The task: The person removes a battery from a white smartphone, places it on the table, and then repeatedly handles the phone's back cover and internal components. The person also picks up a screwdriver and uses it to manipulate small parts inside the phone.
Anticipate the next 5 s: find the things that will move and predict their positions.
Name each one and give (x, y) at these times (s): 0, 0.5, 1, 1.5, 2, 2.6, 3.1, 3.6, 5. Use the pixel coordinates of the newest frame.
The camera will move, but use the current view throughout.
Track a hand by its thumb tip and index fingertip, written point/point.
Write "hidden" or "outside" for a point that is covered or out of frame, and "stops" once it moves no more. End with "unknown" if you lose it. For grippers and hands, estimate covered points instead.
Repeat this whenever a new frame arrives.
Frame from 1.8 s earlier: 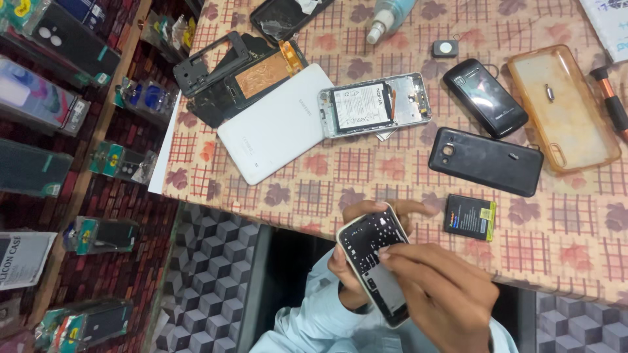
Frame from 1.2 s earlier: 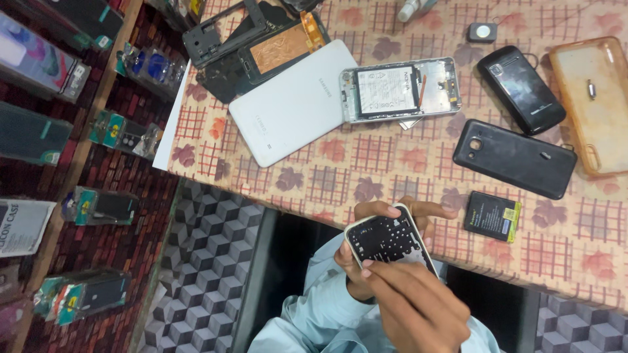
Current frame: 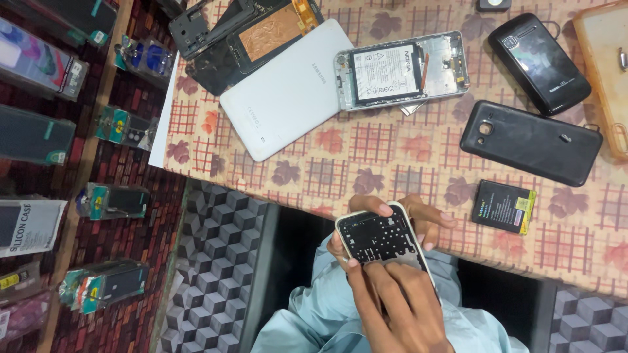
white smartphone with exposed black interior: (386, 257) (383, 259) (386, 257) (397, 236) (412, 216) (413, 217) (413, 223) (416, 208) (415, 213)
left hand: (341, 237)/(387, 209) (328, 242)/(381, 213) (331, 246)/(389, 214) (375, 233)/(382, 183) (392, 222)/(372, 182) (393, 227)/(373, 188) (392, 237)/(372, 193) (396, 221)/(372, 191) (386, 215)/(385, 197)
right hand: (365, 275)/(353, 261) (381, 268)/(383, 264) (373, 276)/(367, 261) (475, 256)/(473, 238) (429, 220)/(418, 210) (428, 232)/(414, 222) (428, 238)/(413, 227) (455, 223)/(452, 209) (437, 221)/(423, 206)

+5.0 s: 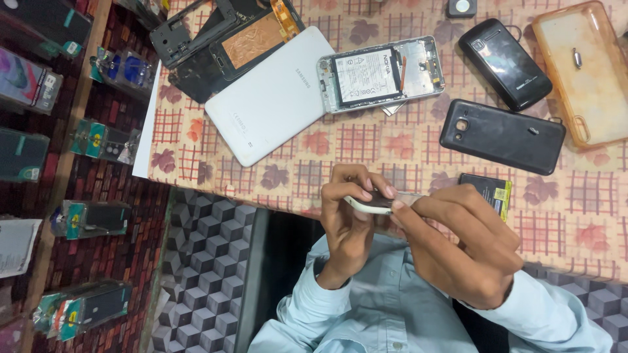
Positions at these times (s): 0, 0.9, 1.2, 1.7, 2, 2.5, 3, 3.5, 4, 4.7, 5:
left hand: (367, 211)/(365, 194) (371, 211)/(363, 198) (375, 201)/(377, 192) (379, 209)/(370, 176) (380, 212)/(372, 176) (381, 213)/(374, 177) (374, 207)/(380, 194) (369, 209)/(381, 199) (369, 211)/(377, 199) (370, 213)/(377, 200) (383, 214)/(377, 201)
right hand: (416, 215)/(401, 200) (400, 215)/(397, 202) (398, 203)/(394, 193) (405, 209)/(395, 196) (405, 214)/(392, 200) (399, 207)/(391, 195) (406, 202)/(394, 193) (414, 203)/(405, 192) (412, 204)/(405, 193) (408, 211)/(401, 201) (409, 208)/(402, 200)

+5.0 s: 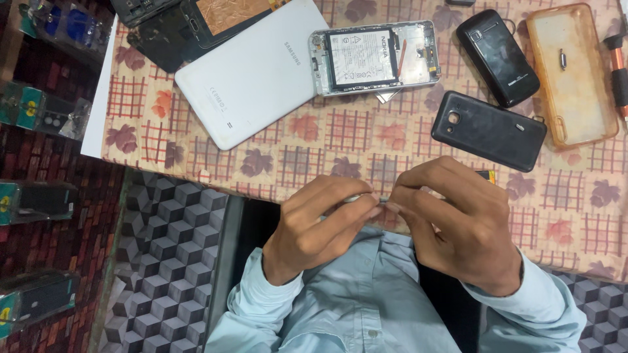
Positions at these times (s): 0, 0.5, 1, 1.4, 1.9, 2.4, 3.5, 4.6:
white smartphone with exposed black interior: (392, 200) (400, 202) (403, 199) stops
left hand: (373, 209)/(371, 196) (370, 209)/(370, 199) (374, 199)/(372, 192) (378, 200)/(385, 182) (376, 200)/(381, 190) (378, 202)/(383, 193) (369, 196)/(376, 186) (370, 199)/(374, 189)
right hand: (401, 203)/(397, 196) (399, 205)/(401, 192) (402, 204)/(400, 193) (401, 206)/(403, 196) (405, 209)/(405, 193) (405, 212)/(408, 197) (407, 198)/(407, 187) (426, 191)/(425, 182)

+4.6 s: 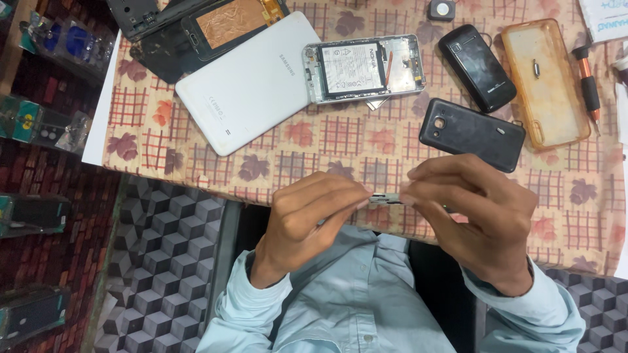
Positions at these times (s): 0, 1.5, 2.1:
white smartphone with exposed black interior: (392, 199) (381, 201) (379, 202)
right hand: (411, 192)/(409, 183) (401, 204)/(400, 198) (390, 206)/(385, 196)

